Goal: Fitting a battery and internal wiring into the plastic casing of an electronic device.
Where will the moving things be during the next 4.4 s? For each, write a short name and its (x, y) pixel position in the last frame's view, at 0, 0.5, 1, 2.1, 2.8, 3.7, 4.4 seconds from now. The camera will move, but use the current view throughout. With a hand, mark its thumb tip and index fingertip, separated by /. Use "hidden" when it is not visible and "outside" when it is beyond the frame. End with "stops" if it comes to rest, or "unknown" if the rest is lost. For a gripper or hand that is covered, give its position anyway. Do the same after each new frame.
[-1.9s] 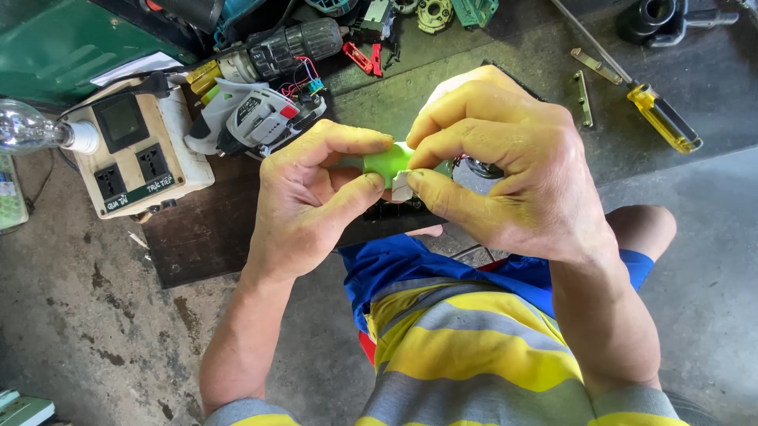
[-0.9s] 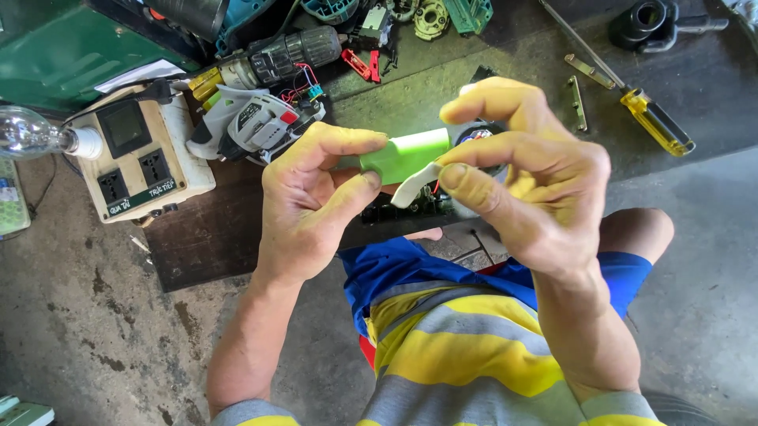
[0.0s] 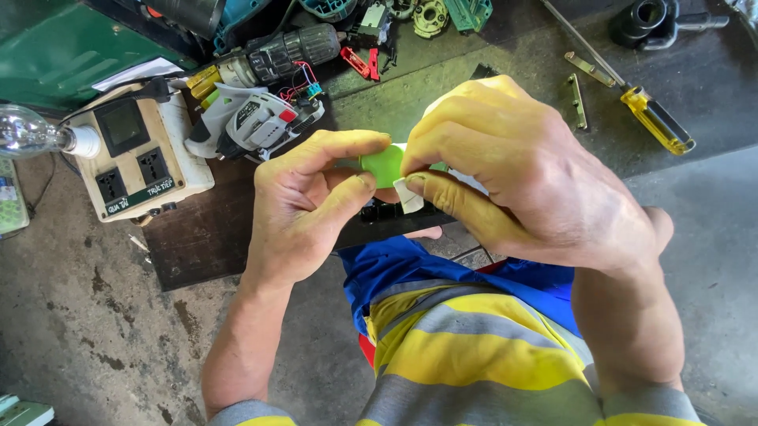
green battery pack: (388, 166) (382, 169) (396, 164) (390, 152) (397, 153) stops
white foam tape strip: (409, 195) (412, 188) (401, 157) (412, 167) (414, 191) (450, 180) (419, 181)
left hand: (376, 179)/(382, 145) (384, 180)/(399, 145) (376, 179)/(381, 144) (354, 172)/(373, 167) (362, 176)/(382, 171) (366, 171)/(376, 144) (366, 175)/(376, 144)
right hand: (409, 179)/(415, 183) (405, 164)/(414, 171) (408, 133)/(413, 141) (442, 177)/(441, 157) (433, 196)/(435, 170) (473, 198)/(489, 149) (441, 191)/(450, 156)

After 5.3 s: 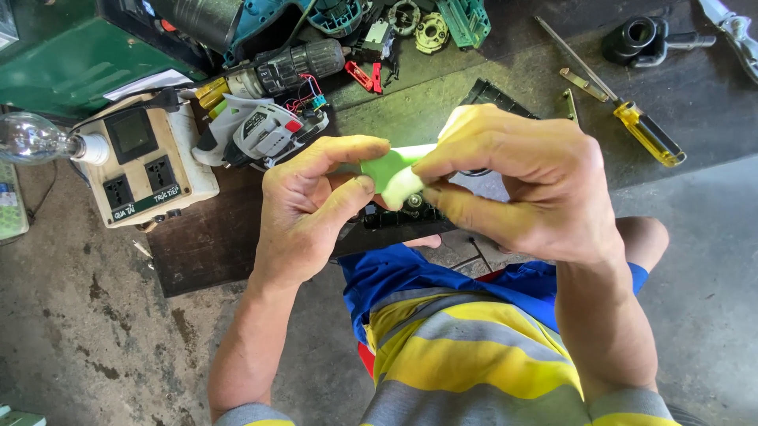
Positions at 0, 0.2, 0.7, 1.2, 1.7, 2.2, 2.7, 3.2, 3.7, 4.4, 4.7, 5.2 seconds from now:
green battery pack: (392, 167) (393, 168) (397, 154) (392, 149) (396, 145) (399, 148) (402, 150) (402, 148) (405, 145) (405, 135) stops
white foam tape strip: (403, 187) (404, 181) (411, 162) (433, 143) (394, 157) (393, 157) (401, 159) (394, 168) (402, 165) (403, 149) (409, 149) (401, 156)
left hand: (376, 181)/(385, 152) (374, 184)/(384, 151) (379, 179)/(374, 153) (373, 179)/(362, 159) (369, 178)/(354, 165) (374, 179)/(355, 163) (372, 179)/(361, 165) (372, 174)/(362, 156) (376, 173)/(363, 157) (373, 171)/(355, 158) stops
right hand: (421, 183)/(421, 176) (424, 172)/(423, 162) (442, 167)/(442, 170) (455, 158)/(444, 163) (414, 171)/(397, 183) (418, 168)/(406, 183) (424, 177)/(421, 174) (423, 180)/(418, 173) (430, 182)/(424, 174) (416, 176)/(418, 167) (419, 180)/(426, 172) (414, 187)/(427, 181)

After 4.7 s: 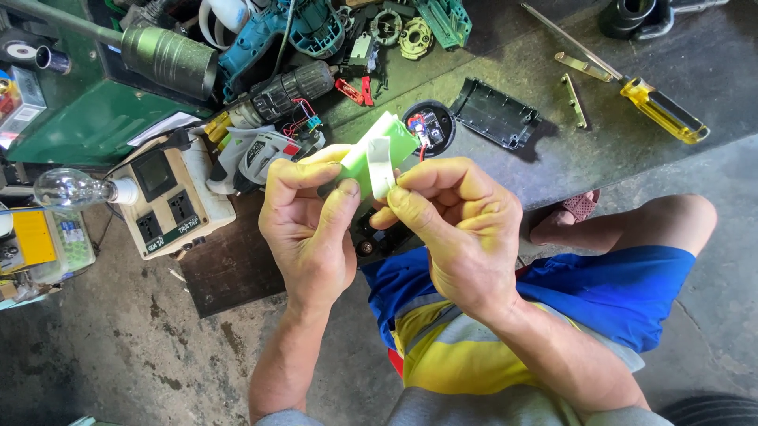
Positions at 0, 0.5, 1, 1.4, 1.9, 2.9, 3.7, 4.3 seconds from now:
green battery pack: (378, 151) (379, 152) (380, 158) (377, 160) (380, 158) (377, 150) (367, 152) (377, 177)
white foam tape strip: (380, 166) (374, 173) (373, 177) (370, 176) (373, 177) (373, 167) (363, 166) (373, 176)
left hand: (350, 187)/(334, 176) (350, 186)/(331, 178) (350, 188)/(332, 180) (359, 197)/(331, 180) (352, 193)/(332, 180) (348, 184)/(332, 176) (362, 188)/(325, 176) (370, 199)/(341, 181)
right hand: (394, 195)/(401, 186) (390, 203)/(403, 195) (387, 202)/(404, 196) (386, 202)/(403, 197) (387, 202)/(405, 199) (386, 198)/(402, 195) (375, 249)/(381, 211) (360, 154)/(385, 171)

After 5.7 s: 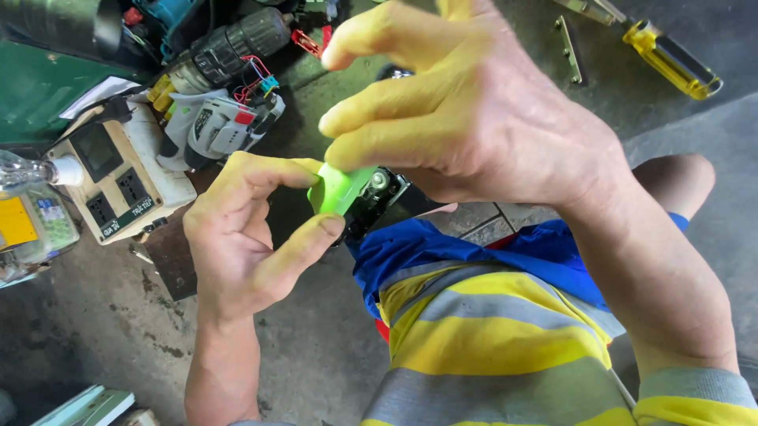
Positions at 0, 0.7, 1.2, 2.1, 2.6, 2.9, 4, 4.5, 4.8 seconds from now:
green battery pack: (340, 187) (364, 187) (367, 187) (367, 194) (357, 194) (340, 200) (331, 201) (365, 182) (376, 190)
black plastic device casing: (372, 199) (384, 185) (384, 199) (361, 215) (318, 211) (280, 227) (270, 226) (351, 191) (386, 203)
round black end cap with circuit board: hidden (413, 112) (428, 132) (440, 141) hidden hidden hidden (433, 143) (439, 164)
left hand: (336, 216)/(309, 179) (369, 213)/(341, 206) (364, 215)/(341, 193) (344, 240)/(300, 192) (353, 253)/(311, 185) (343, 244)/(311, 189) (333, 242)/(302, 189) (363, 224)/(341, 182) (383, 210)/(361, 173)
right hand: (378, 99)/(350, 154) (416, 204)/(431, 151) (398, 210)/(410, 159) (420, 197)/(436, 170) (384, 225)/(370, 164) (350, 226)/(329, 173) (341, 217)/(323, 174) (454, 219)/(464, 201) (427, 215)/(426, 183)

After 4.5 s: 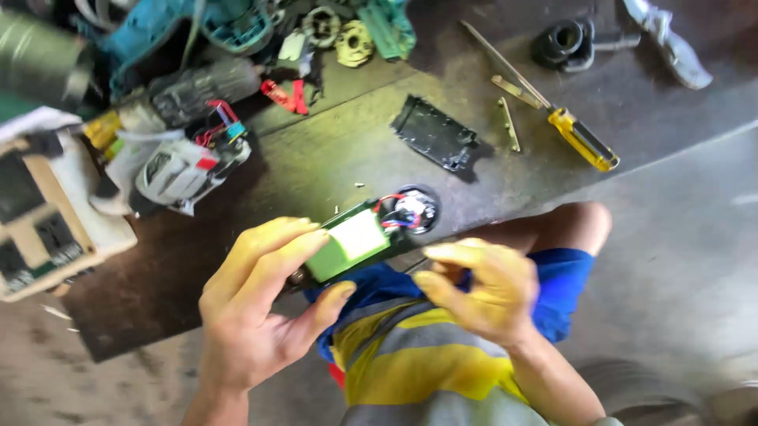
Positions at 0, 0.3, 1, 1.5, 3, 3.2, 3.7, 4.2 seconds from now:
green battery pack: (347, 243) (350, 245) (357, 248) (333, 235) (333, 224) (338, 238) (338, 247) (335, 246)
black plastic device casing: (335, 252) (363, 255) (386, 243) (365, 245) (351, 230) (352, 239) (353, 246) (337, 255)
round black end cap with circuit board: (413, 211) (400, 221) (414, 229) (373, 207) (387, 183) (385, 195) (393, 198) (398, 207)
left hand: (345, 284)/(323, 242) (359, 266)/(341, 231) (364, 270)/(339, 233) (348, 261)/(313, 221) (337, 258)/(314, 217) (345, 273)/(316, 229) (336, 288)/(314, 225) (312, 275)/(308, 248)
right hand: (419, 270)/(429, 254) (395, 267)/(393, 235) (398, 267)/(378, 220) (374, 265)/(364, 233) (356, 259)/(360, 240) (355, 265)/(369, 252) (368, 269)/(361, 250) (360, 265)/(402, 260)

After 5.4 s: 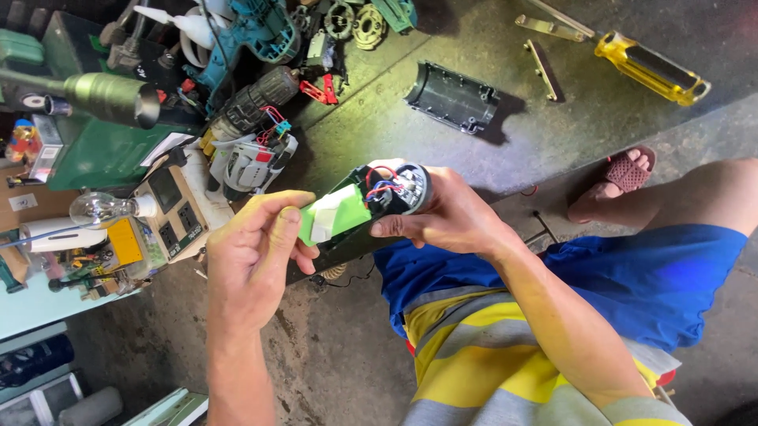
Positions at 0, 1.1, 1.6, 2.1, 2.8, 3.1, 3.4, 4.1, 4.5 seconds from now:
green battery pack: (334, 214) (335, 212) (341, 207) (340, 207) (326, 155) (313, 177) (308, 193) (295, 178) (306, 194)
white foam tape strip: (326, 220) (323, 217) (331, 211) (329, 213) (314, 160) (305, 180) (296, 198) (276, 175) (285, 189)
black plastic device casing: (355, 231) (362, 229) (361, 224) (359, 228) (352, 173) (355, 180) (321, 230) (311, 225) (319, 241)
round black end cap with circuit board: (410, 189) (395, 187) (407, 183) (407, 181) (404, 118) (400, 126) (384, 168) (409, 164) (438, 182)
left hand: (292, 213)/(309, 203) (336, 237)/(320, 201) (346, 233)/(319, 198) (333, 245)/(310, 206) (310, 188)/(297, 157) (307, 212)/(289, 179) (265, 261)/(238, 244) (251, 266)/(196, 240) (253, 285)/(205, 245)
right hand: (366, 234)/(386, 223) (373, 235)/(415, 238) (373, 228)/(400, 223) (375, 230)/(370, 208) (356, 205)/(402, 189) (350, 203)/(353, 167) (340, 231)/(360, 195) (337, 243)/(348, 142) (364, 273)/(314, 33)

